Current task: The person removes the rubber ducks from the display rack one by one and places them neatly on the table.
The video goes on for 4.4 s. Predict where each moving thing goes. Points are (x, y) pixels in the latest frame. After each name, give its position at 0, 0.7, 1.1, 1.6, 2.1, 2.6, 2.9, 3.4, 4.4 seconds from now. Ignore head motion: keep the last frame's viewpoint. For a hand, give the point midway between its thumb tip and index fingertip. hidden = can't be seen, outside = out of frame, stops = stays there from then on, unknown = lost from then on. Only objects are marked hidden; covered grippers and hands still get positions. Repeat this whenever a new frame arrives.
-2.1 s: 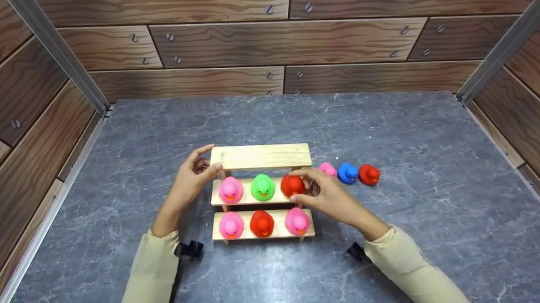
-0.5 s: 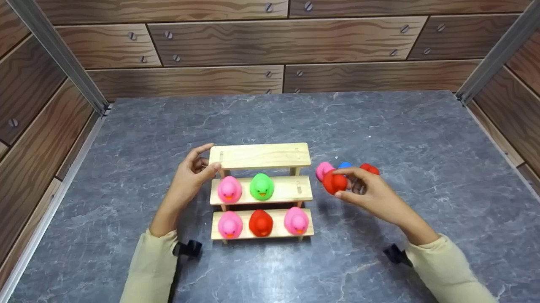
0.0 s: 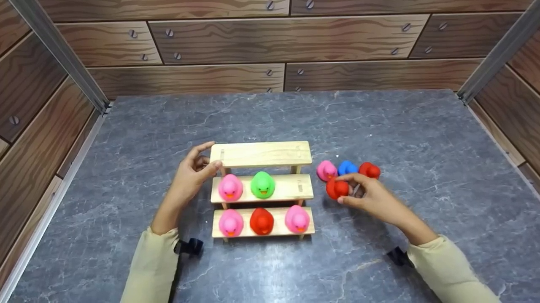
right hand: (342, 194) (337, 196) (336, 197) (337, 195) (342, 192) (334, 190) (323, 187) (291, 185) (266, 189)

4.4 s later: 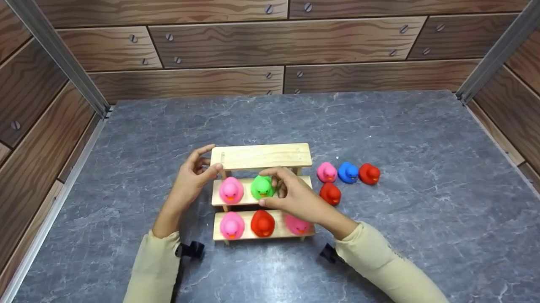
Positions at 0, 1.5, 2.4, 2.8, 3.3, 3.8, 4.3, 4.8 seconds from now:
green rubber duck: (262, 188) (268, 188) (318, 184) (339, 185) (350, 183) (358, 186) (360, 189) (358, 191)
right hand: (267, 191) (275, 192) (326, 191) (345, 191) (357, 190) (364, 193) stops

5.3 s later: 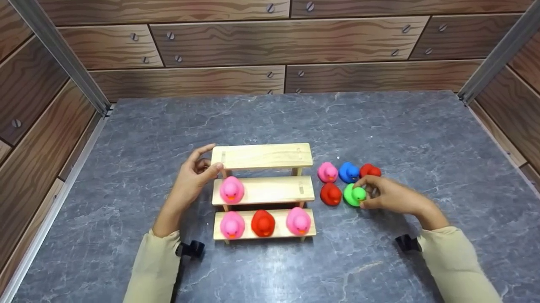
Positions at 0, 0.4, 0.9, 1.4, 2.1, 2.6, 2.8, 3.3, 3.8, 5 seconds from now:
right hand: (363, 201) (363, 201) (364, 198) (364, 196) (348, 192) (334, 193) (327, 193) (296, 190) (270, 189) (241, 185)

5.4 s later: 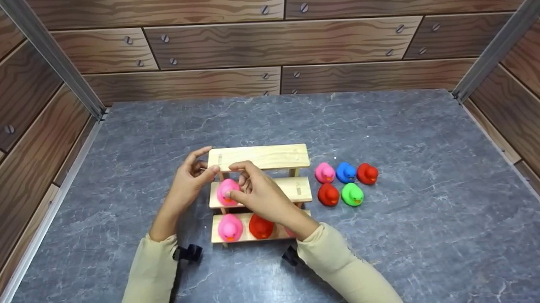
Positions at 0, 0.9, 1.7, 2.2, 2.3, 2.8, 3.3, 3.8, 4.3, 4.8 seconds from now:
pink rubber duck: (229, 193) (229, 193) (231, 193) (260, 198) (268, 199) (311, 197) (346, 194) (362, 189) (374, 188) (377, 191)
right hand: (237, 184) (234, 195) (238, 197) (265, 204) (273, 205) (317, 203) (350, 200) (367, 195) (379, 194) (382, 198)

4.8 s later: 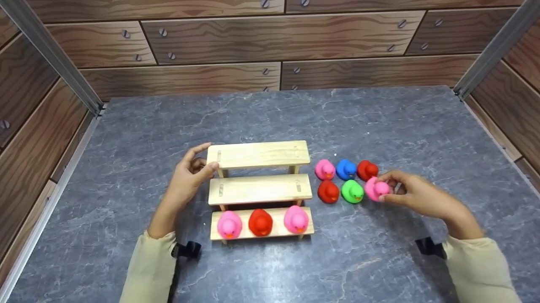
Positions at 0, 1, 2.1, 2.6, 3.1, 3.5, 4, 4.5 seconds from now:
right hand: (382, 195) (382, 197) (382, 195) (364, 204) (353, 207) (339, 212) (327, 218) (310, 220)

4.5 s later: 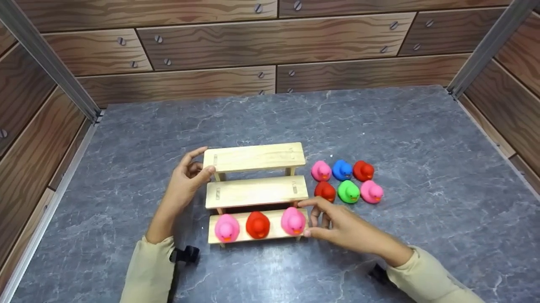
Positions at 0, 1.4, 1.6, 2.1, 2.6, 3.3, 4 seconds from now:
pink rubber duck: (293, 221) (306, 219) (315, 217) (334, 215) (335, 220) (330, 215) (329, 215)
right hand: (307, 221) (315, 226) (323, 224) (341, 223) (343, 226) (339, 221) (339, 218)

